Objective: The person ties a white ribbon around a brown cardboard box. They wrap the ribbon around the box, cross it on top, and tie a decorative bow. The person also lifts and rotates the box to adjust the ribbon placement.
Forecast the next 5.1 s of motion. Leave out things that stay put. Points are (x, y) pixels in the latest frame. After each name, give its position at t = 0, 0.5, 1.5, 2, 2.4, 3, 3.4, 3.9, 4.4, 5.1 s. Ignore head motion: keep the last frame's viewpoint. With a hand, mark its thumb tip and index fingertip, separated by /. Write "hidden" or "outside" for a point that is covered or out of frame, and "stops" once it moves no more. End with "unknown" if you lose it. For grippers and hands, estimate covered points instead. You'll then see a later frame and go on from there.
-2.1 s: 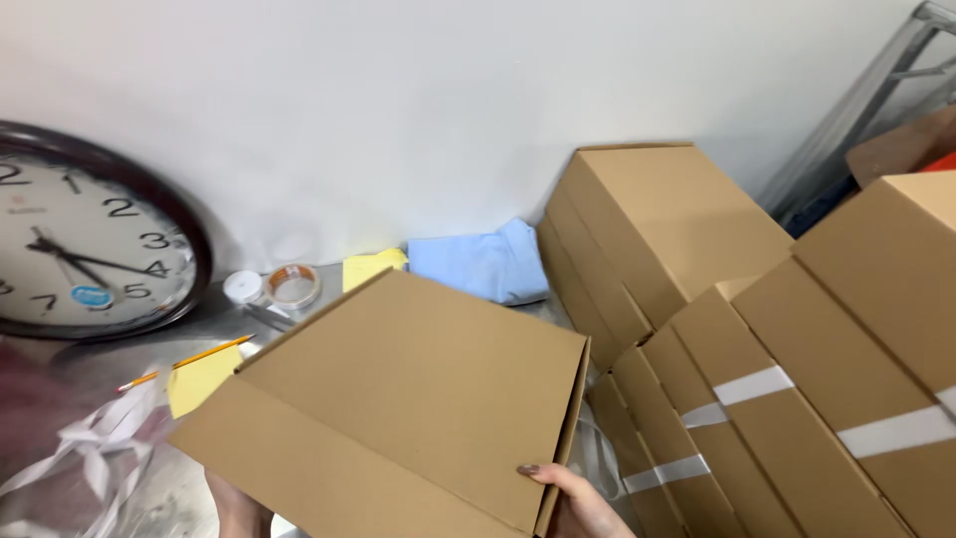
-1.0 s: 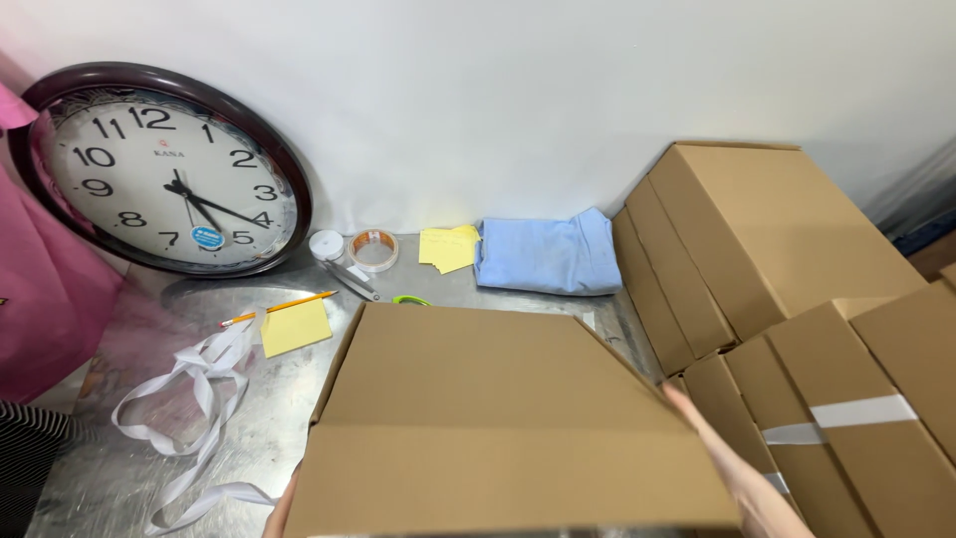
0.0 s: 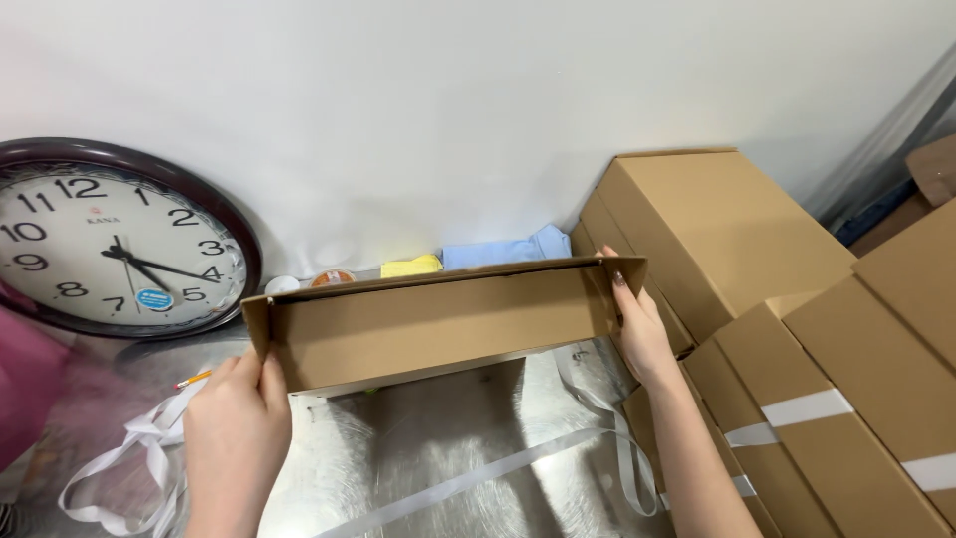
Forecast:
brown cardboard box: (445, 326) (442, 333) (449, 438) (464, 513) outside (414, 519) (418, 507) stops
white ribbon: (146, 436) (146, 436) (146, 436) (146, 436) (146, 436) (146, 436) (146, 436) (159, 485) (171, 522) (132, 513)
left hand: (268, 362)/(264, 393) (247, 314)/(269, 320) (307, 449)/(327, 448) outside outside outside outside outside outside outside
right hand: (618, 272)/(607, 253) (612, 270)/(596, 247) (596, 385)/(585, 392) (645, 514)/(626, 473) outside/(599, 488) (564, 504)/(560, 449) (603, 450)/(592, 460) (579, 429)/(587, 438) (582, 419)/(584, 418) (590, 432)/(589, 439)

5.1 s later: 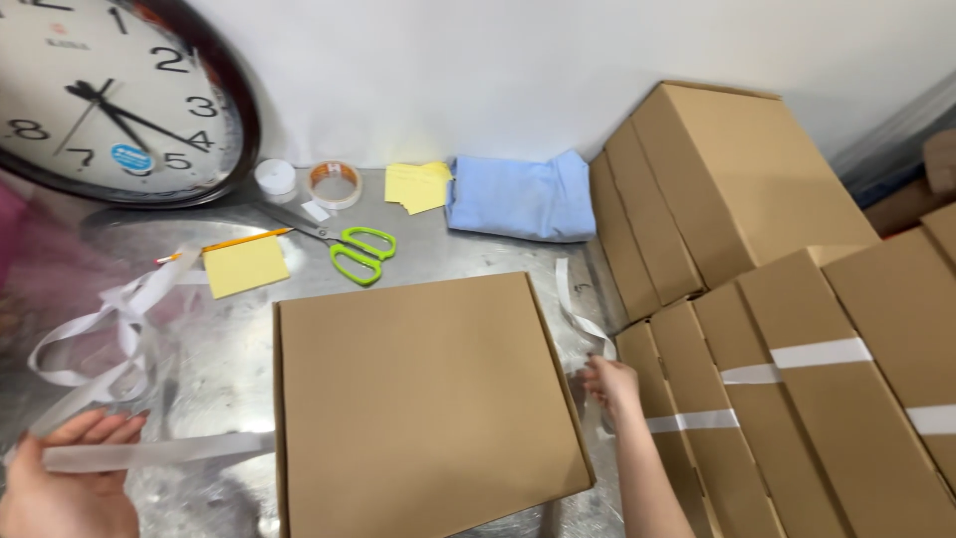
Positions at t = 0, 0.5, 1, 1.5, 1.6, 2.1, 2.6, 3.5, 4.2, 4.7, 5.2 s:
white ribbon: (119, 381) (124, 378) (123, 377) (123, 390) (126, 381) (153, 395) (138, 448) (215, 238) (452, 68) (386, 151) (408, 218)
left hand: (36, 435)/(102, 414) (79, 407)/(133, 402) (125, 394)/(144, 402) (131, 390)/(170, 394) (136, 395)/(176, 395) (163, 408)/(208, 409) (42, 462)/(119, 451) (268, 313)/(329, 293) (446, 120)/(460, 169) (394, 202)/(413, 255) (402, 259)/(421, 310)
right hand: (590, 359)/(587, 365) (573, 355)/(581, 360) (574, 339)/(580, 338) (603, 323)/(596, 317) (611, 318)/(603, 313) (676, 293)/(668, 286) (751, 247)/(737, 245) (666, 130)/(642, 131) (541, 68)/(507, 67) (479, 129)/(444, 163) (498, 264)/(501, 276)

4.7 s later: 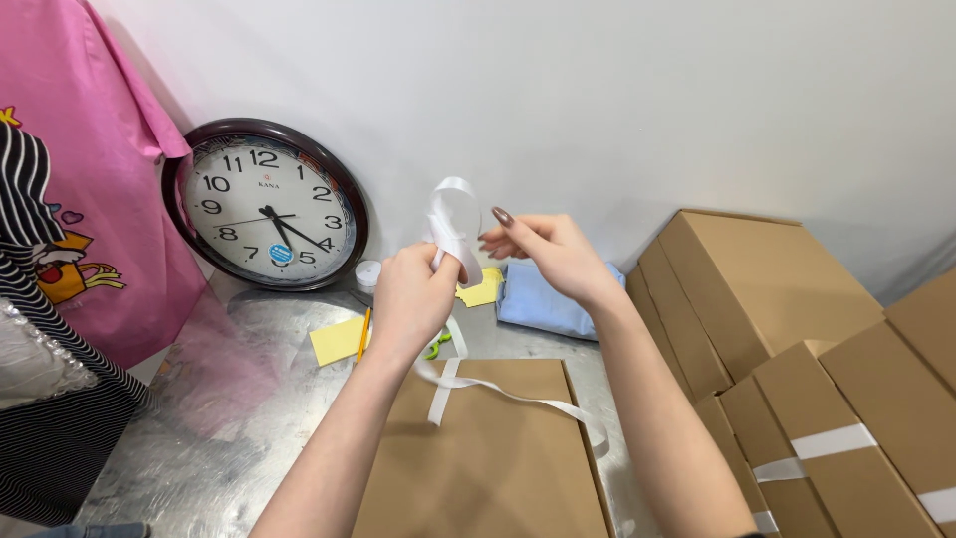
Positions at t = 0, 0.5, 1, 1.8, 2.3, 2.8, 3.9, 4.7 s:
white ribbon: (451, 247) (461, 292) (466, 328) (469, 353) (486, 344) (488, 357) (509, 355) (497, 345)
left hand: (450, 260)/(458, 291) (452, 300)/(461, 335) (458, 345)/(467, 371) (468, 364)/(472, 395) (476, 377)/(478, 405) (475, 379)/(477, 407) (481, 373)/(473, 365) (498, 360)/(484, 368)
right hand: (498, 223)/(481, 243) (511, 306)/(513, 315) (619, 218)/(613, 227) (480, 345)/(475, 348) (499, 316)/(485, 325) (511, 356)/(516, 356) (517, 336)/(524, 347) (510, 354)/(523, 359)

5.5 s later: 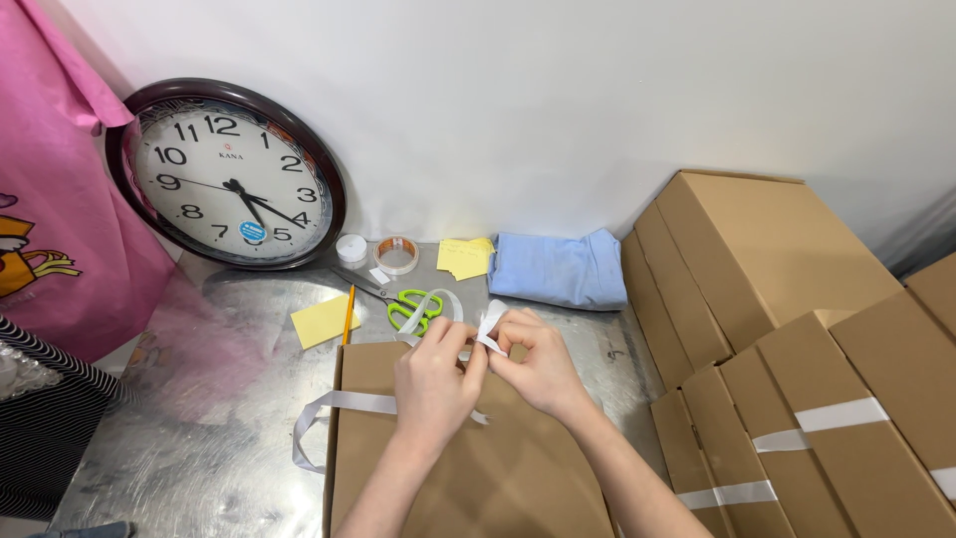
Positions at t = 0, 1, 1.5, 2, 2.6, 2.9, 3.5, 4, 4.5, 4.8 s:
white ribbon: (485, 332) (483, 357) (481, 347) (482, 344) (468, 338) (464, 347) (487, 338) (497, 356) (450, 338) (469, 341)
left hand: (476, 346)/(476, 343) (482, 372)/(472, 378) (463, 354)/(465, 350) (461, 352)/(459, 338) (442, 339)/(459, 345) (377, 314)/(399, 321) (450, 342)/(430, 329) (442, 414)/(436, 439) (442, 431)/(439, 453) (444, 433)/(443, 451)
right hand: (486, 355)/(506, 365) (498, 360)/(508, 366) (503, 351)/(507, 358) (499, 346)/(506, 360) (494, 335)/(498, 361) (523, 333)/(513, 349) (589, 287)/(575, 300) (604, 203)/(601, 186) (493, 202)/(496, 134) (491, 201)/(489, 145)

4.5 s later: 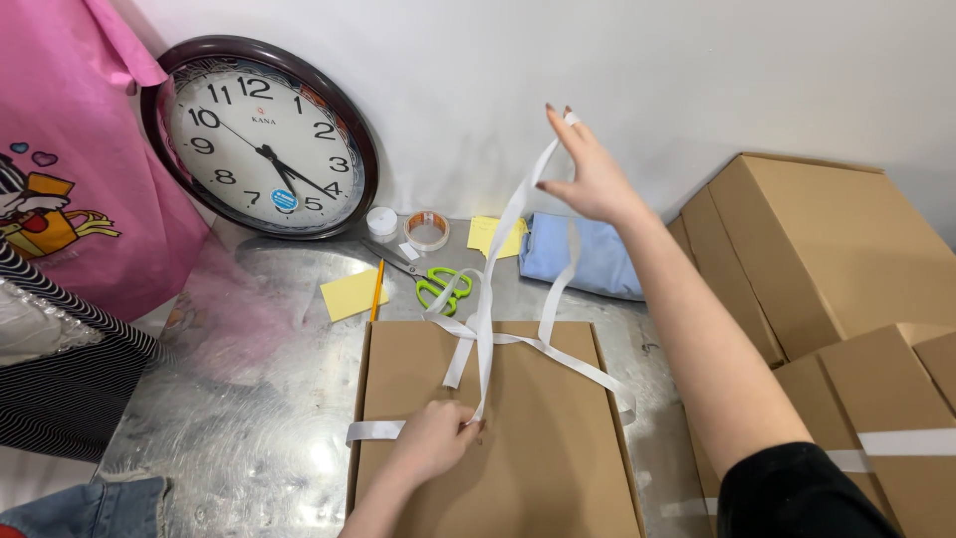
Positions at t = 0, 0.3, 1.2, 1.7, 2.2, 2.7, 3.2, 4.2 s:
white ribbon: (485, 329) (506, 333) (482, 340) (497, 332) (516, 332) (509, 323) (513, 327) (520, 363)
left hand: (472, 424)/(467, 446) (474, 426)/(471, 444) (456, 379)/(468, 391) (496, 405)/(505, 419) (524, 419)/(528, 438) (520, 409)/(530, 420) (534, 430)/(538, 446) (536, 443)/(540, 457)
right hand: (541, 184)/(550, 107) (539, 183)/(541, 120) (516, 347)/(528, 353) (526, 331)/(538, 349) (571, 315)/(584, 339) (593, 295)/(596, 316) (660, 241)/(655, 258) (612, 20)/(610, 64)

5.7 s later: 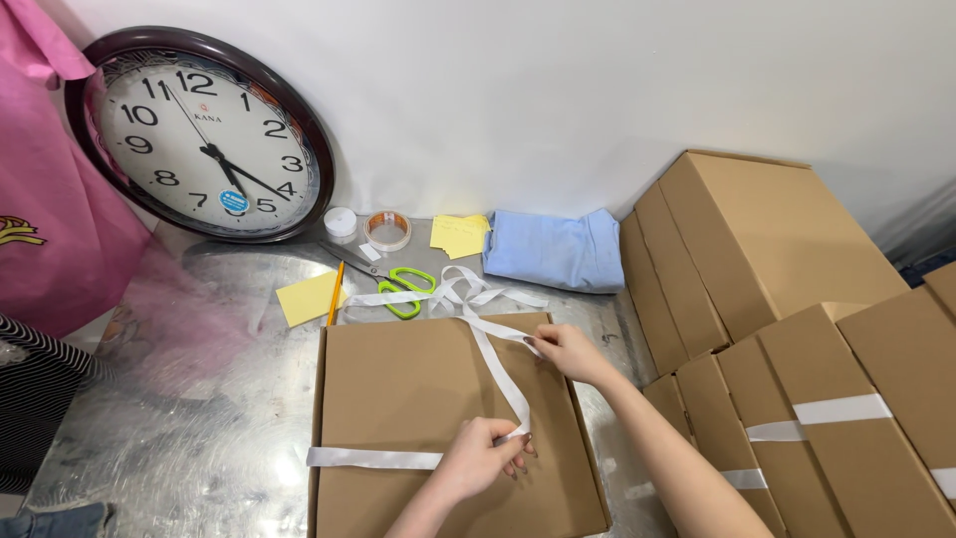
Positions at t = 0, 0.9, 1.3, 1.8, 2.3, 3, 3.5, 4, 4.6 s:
white ribbon: (485, 336) (492, 344) (495, 320) (511, 323) (513, 369) (518, 370) (496, 360) (431, 381) (410, 394)
left hand: (523, 435)/(529, 456) (505, 378)/(517, 377) (541, 373)/(540, 377) (534, 352)/(544, 361) (477, 362)/(492, 363) (499, 372)/(495, 373) (422, 396)/(411, 397) (272, 410)/(274, 429) (207, 499)/(206, 503)
right hand: (529, 337)/(547, 355) (523, 356)/(522, 364) (505, 415)/(496, 380) (513, 372)/(504, 368) (521, 369)/(510, 364) (540, 366)/(532, 358) (560, 328)/(555, 310) (554, 307)/(550, 294) (552, 309)/(546, 298)

